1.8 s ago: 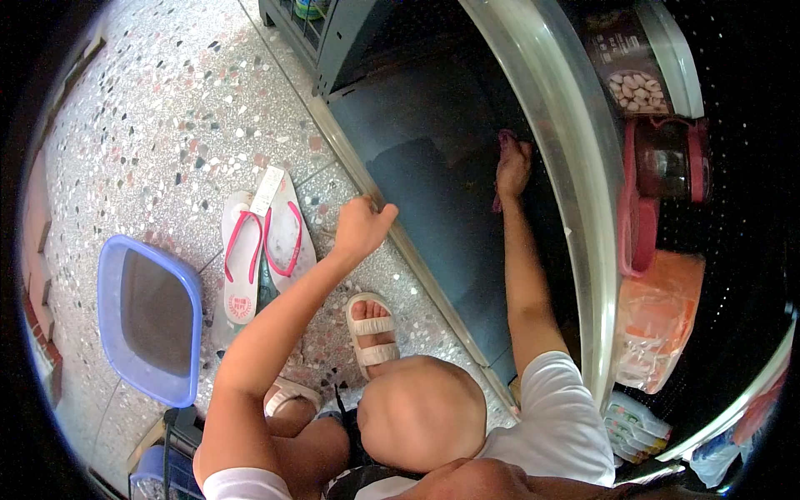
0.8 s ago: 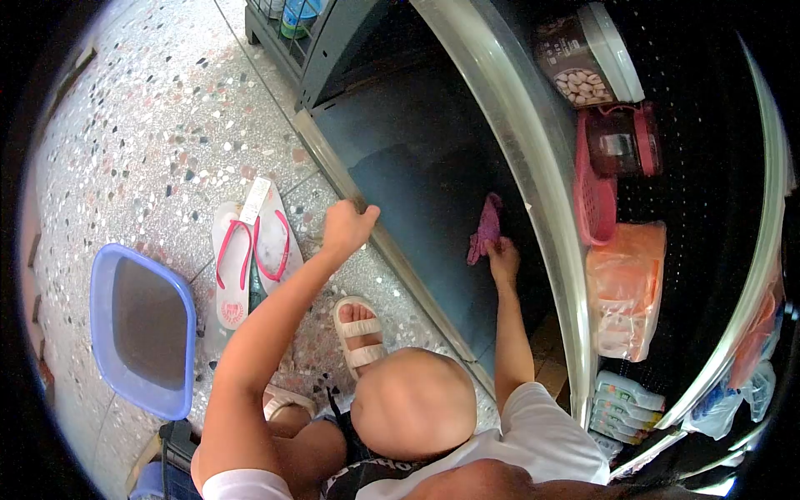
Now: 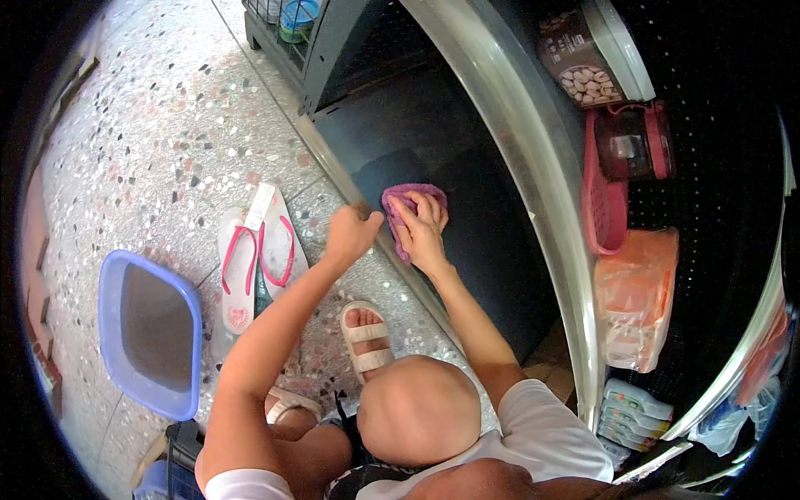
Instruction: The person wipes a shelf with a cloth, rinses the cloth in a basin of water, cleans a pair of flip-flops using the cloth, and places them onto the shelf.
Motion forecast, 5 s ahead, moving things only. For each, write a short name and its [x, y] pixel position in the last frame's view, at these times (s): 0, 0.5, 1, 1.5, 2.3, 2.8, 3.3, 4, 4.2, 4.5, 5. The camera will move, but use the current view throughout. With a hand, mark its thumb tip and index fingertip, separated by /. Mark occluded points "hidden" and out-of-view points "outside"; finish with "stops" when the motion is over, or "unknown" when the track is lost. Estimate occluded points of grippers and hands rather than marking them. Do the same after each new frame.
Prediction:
pink cleaning cloth: [410, 210] [427, 182] [475, 145] [490, 180] [405, 157] [461, 125] [479, 137] [418, 201] [451, 188] [429, 212] [402, 195]
right hand: [398, 224]/[392, 199] [432, 178]/[425, 159] [480, 132]/[475, 129] [490, 173]/[497, 165] [411, 167]/[406, 147] [459, 122]/[461, 112] [481, 133]/[482, 126] [433, 181]/[429, 173] [480, 173]/[475, 161] [441, 193]/[454, 165] [400, 200]/[398, 187]

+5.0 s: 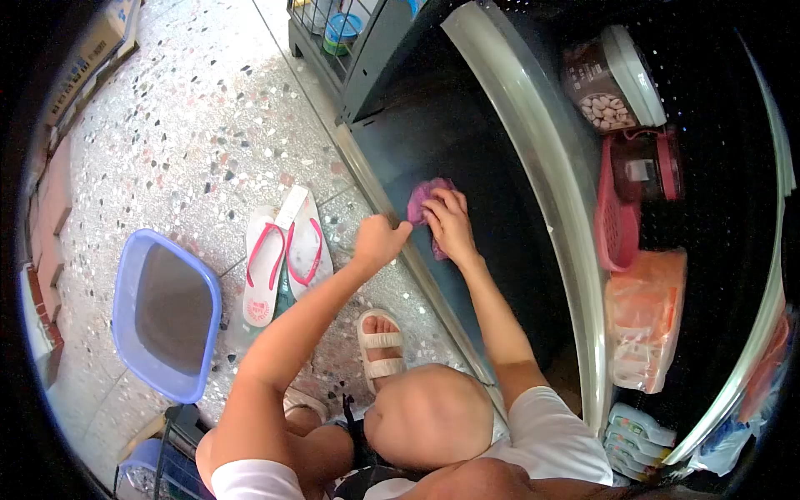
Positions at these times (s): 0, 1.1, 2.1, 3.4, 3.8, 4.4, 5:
pink cleaning cloth: [430, 209] [388, 177] [383, 171] [425, 179] [444, 176] [434, 206] [448, 210]
right hand: [427, 213]/[426, 200] [385, 176]/[378, 166] [381, 171]/[377, 166] [427, 164]/[424, 154] [449, 160]/[447, 151] [434, 196]/[445, 172] [461, 210]/[464, 197]

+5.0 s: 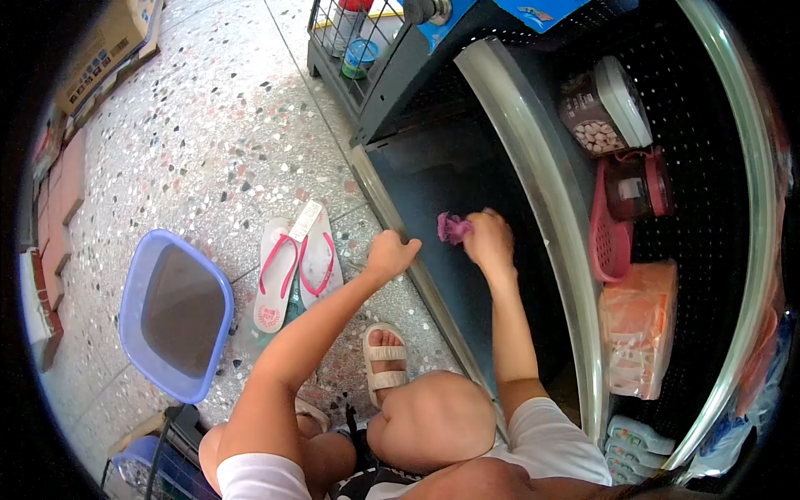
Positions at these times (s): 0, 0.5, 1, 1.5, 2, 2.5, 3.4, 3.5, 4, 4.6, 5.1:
pink cleaning cloth: [455, 229] [415, 206] [404, 184] [443, 171] [447, 195] [393, 178] [425, 136] [431, 134] [442, 164] [403, 175] [430, 152]
right hand: [467, 228]/[470, 217] [405, 209]/[405, 195] [401, 180]/[395, 170] [446, 158]/[441, 151] [449, 189]/[449, 181] [394, 195]/[389, 182] [425, 131]/[426, 127] [430, 129]/[432, 127] [440, 160]/[441, 154] [396, 175]/[393, 166] [426, 142]/[427, 139]

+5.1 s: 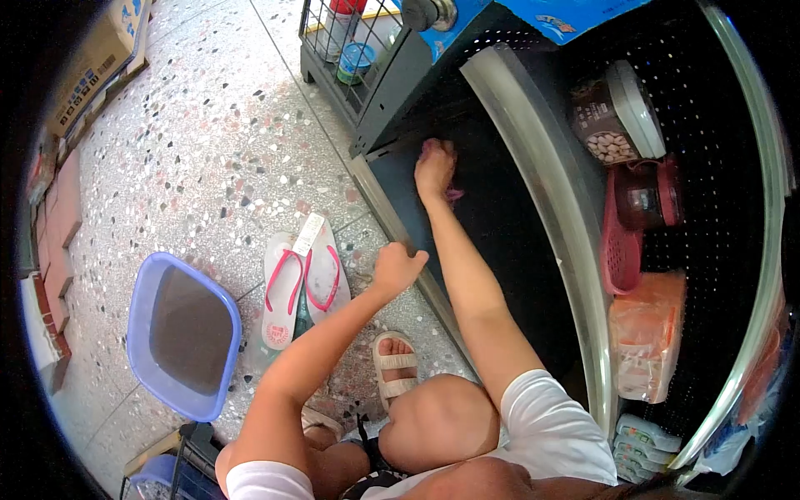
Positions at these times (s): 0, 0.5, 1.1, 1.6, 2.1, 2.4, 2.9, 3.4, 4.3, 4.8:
pink cleaning cloth: [432, 159] [395, 171] [433, 185] [494, 159] [490, 165] [451, 182] [460, 163] [491, 143] [426, 179] [468, 142]
right hand: [428, 148]/[429, 145] [377, 169]/[373, 162] [434, 196]/[431, 185] [492, 156]/[493, 150] [490, 158]/[490, 152] [448, 183]/[447, 177] [459, 158]/[460, 151] [489, 141]/[493, 139] [426, 183]/[425, 173] [468, 140]/[467, 135]

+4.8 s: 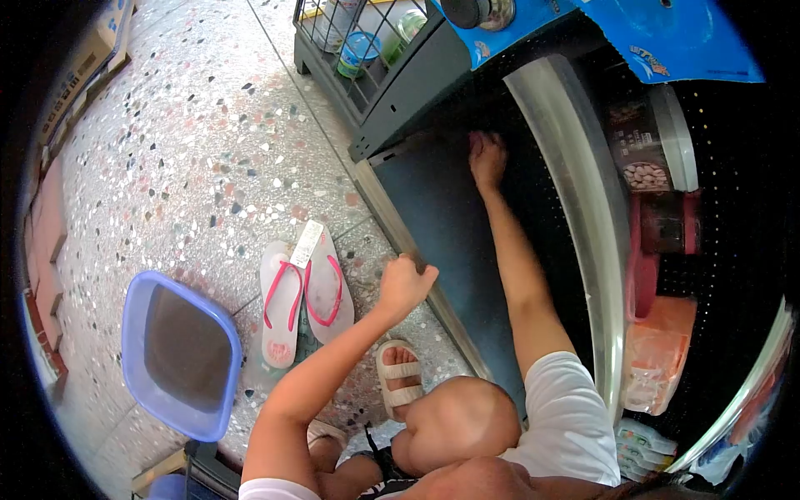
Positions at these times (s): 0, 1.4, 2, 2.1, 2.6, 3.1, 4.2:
pink cleaning cloth: [479, 144] [418, 169] [478, 124] [480, 124] hidden hidden [201, 398]
left hand: [430, 266]/[411, 270] [432, 267]/[414, 271] [430, 268]/[411, 273] [430, 267]/[412, 272] [433, 267]/[414, 272] [434, 267]/[412, 274] [185, 404]/[189, 393]
right hand: [478, 141]/[477, 136] [422, 175]/[418, 163] [476, 126]/[475, 118] [479, 123]/[478, 115] [491, 128]/[494, 130] [514, 163]/[516, 167] [182, 390]/[175, 380]

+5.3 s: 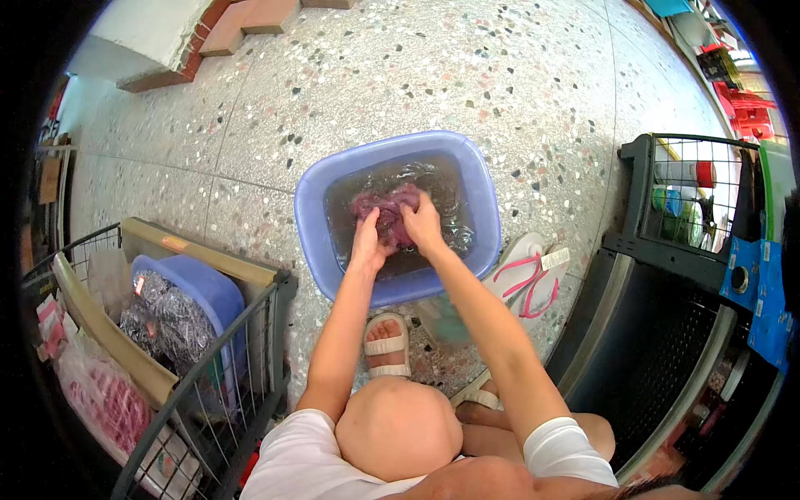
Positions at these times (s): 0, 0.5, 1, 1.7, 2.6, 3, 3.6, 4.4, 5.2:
pink cleaning cloth: [388, 212] [379, 222] [394, 216] [380, 231] [389, 222] [388, 228] [398, 233] [396, 229] hidden
left hand: [375, 208]/[383, 208] [368, 211]/[384, 209] [387, 214]/[358, 188] [379, 194]/[395, 202] [383, 236]/[360, 202] [372, 208]/[383, 214] [375, 211]/[392, 209] [420, 244]/[413, 239] [419, 247]/[412, 236]
right hand: [406, 203]/[414, 192] [360, 233]/[371, 230] [412, 218]/[424, 181] [353, 279]/[358, 260] [407, 237]/[413, 209] [391, 241]/[385, 229] [402, 205]/[395, 199] [382, 205]/[370, 210] [398, 219]/[397, 217]

